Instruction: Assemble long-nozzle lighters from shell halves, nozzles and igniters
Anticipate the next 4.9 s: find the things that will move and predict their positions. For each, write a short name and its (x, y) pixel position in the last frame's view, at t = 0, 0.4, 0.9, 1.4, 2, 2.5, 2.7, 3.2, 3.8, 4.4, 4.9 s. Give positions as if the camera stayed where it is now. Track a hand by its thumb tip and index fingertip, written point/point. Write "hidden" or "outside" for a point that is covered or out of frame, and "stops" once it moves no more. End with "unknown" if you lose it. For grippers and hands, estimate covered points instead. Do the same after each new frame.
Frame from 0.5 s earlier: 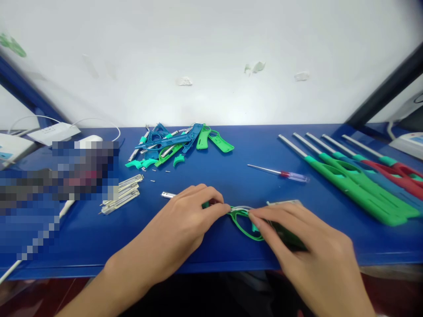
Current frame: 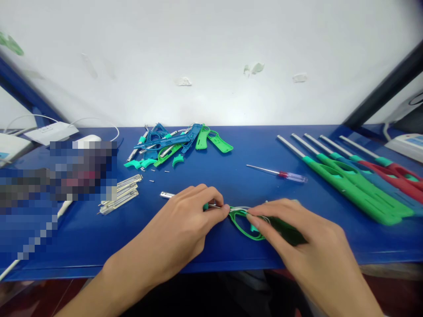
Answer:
open green lighter shell with metal nozzle and teal trigger: (246, 223) (245, 223) (249, 222) (249, 222) (249, 223) (251, 222) (252, 221) (254, 221) (255, 222) (258, 224) (259, 224)
left hand: (199, 211)/(231, 217) (199, 212)/(231, 217) (201, 215)/(232, 216) (212, 209)/(233, 213) (213, 205)/(232, 212) (217, 207)/(234, 214) (217, 208)/(237, 213) (213, 211)/(238, 215) (225, 213)/(236, 218) (218, 221)/(236, 222) (219, 219)/(237, 220)
right hand: (254, 219)/(250, 217) (257, 221)/(250, 218) (260, 222)/(253, 213) (260, 222)/(256, 219) (262, 222)/(257, 221) (262, 223)/(260, 222) (263, 223)/(261, 220) (265, 223)/(261, 224) (263, 222)/(259, 218) (267, 224)/(254, 216) (267, 225)/(253, 217)

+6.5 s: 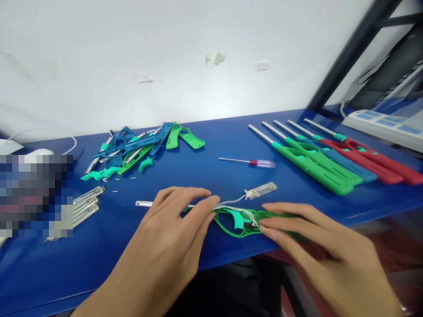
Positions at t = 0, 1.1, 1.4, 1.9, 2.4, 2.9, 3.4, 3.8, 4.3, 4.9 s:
open green lighter shell with metal nozzle and teal trigger: (238, 221) (251, 222) (249, 222) (248, 221) (253, 222) (253, 222) (254, 222) (249, 222) (248, 223) (246, 225)
left hand: (205, 213)/(223, 201) (234, 206)/(226, 214) (233, 204)/(225, 216) (239, 209)/(235, 215) (246, 216)/(234, 224) (243, 214)/(235, 220) (244, 210)/(238, 219) (241, 207)/(240, 215) (243, 210)/(240, 222) (237, 208)/(238, 221)

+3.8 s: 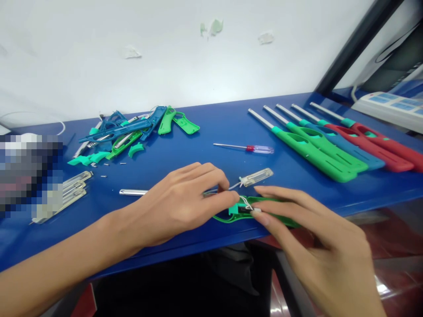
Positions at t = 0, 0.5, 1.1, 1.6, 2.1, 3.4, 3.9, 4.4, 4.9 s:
open green lighter shell with metal nozzle and teal trigger: (238, 209) (236, 209) (234, 211) (235, 213) (238, 214) (231, 209) stops
left hand: (228, 193)/(229, 201) (230, 195)/(228, 209) (224, 194)/(226, 207) (222, 197)/(229, 205) (221, 199)/(226, 213) (214, 194)/(216, 201) (216, 196)/(217, 199) (215, 195)/(216, 198) (213, 194)/(214, 197)
right hand: (261, 213)/(253, 212) (261, 214)/(255, 214) (259, 214)/(253, 214) (258, 215)/(253, 219) (264, 215)/(252, 218) (245, 217)/(234, 211) (245, 217)/(236, 212) (247, 215)/(232, 209) (247, 221)/(229, 207)

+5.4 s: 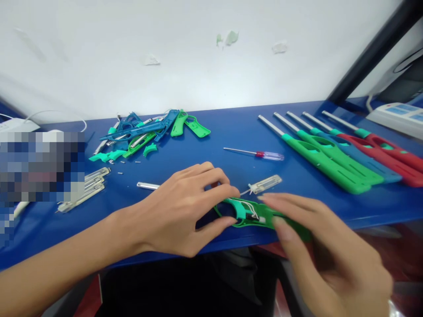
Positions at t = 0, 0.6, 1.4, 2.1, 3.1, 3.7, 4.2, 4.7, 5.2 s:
left hand: (232, 215)/(238, 198) (236, 226)/(238, 201) (239, 217)/(241, 212) (241, 221)/(244, 209) (187, 197)/(198, 203) (184, 199)/(196, 211) (175, 202)/(209, 194) (172, 205)/(207, 201) (171, 207)/(206, 204)
right hand: (277, 222)/(261, 204) (281, 241)/(265, 228) (284, 237)/(263, 225) (281, 233)/(264, 227) (260, 229)/(252, 210) stops

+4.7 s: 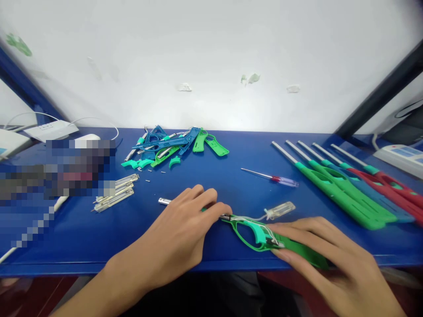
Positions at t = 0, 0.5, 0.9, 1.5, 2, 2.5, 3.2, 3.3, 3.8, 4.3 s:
clear plastic fuel tank with tube: (281, 210) (281, 210) (281, 210) (281, 210) (281, 210) (281, 210) (300, 226) (300, 230) (299, 234) (298, 234)
left hand: (197, 217)/(229, 217) (196, 219)/(229, 220) (196, 218)/(228, 221) (198, 215)/(222, 224) (206, 216)/(228, 214) (221, 224)/(233, 217) (234, 226)/(238, 212) (233, 226)/(237, 216) (230, 223)/(235, 222) (229, 222)/(233, 224)
right hand: (279, 249)/(269, 232) (279, 250)/(270, 232) (279, 248)/(270, 232) (278, 246)/(274, 222) (316, 215)/(305, 197) (276, 218)/(270, 205) (296, 230)/(295, 222) (295, 235)/(292, 229) (299, 241)/(291, 233) (302, 238)/(291, 233)

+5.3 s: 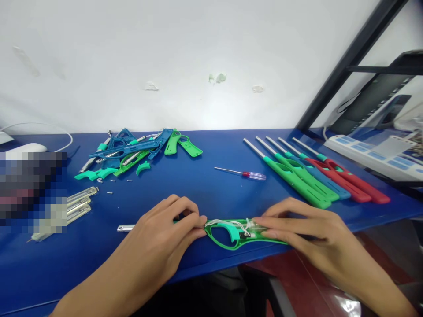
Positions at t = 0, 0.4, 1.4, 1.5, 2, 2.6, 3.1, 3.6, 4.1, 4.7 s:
open green lighter shell with metal nozzle and teal trigger: (233, 234) (231, 237) (233, 240) stops
clear plastic fuel tank with tube: (264, 228) (263, 234) (263, 238) (263, 238) (263, 238) (263, 237) (260, 238) stops
right hand: (268, 231)/(252, 222) (268, 239)/(252, 228) (270, 251)/(241, 235) (271, 249)/(242, 234) (271, 247)/(245, 237) (274, 250)/(253, 249) (266, 255)/(252, 253) (267, 252)/(244, 244) (267, 251)/(244, 240) (267, 252)/(247, 247)

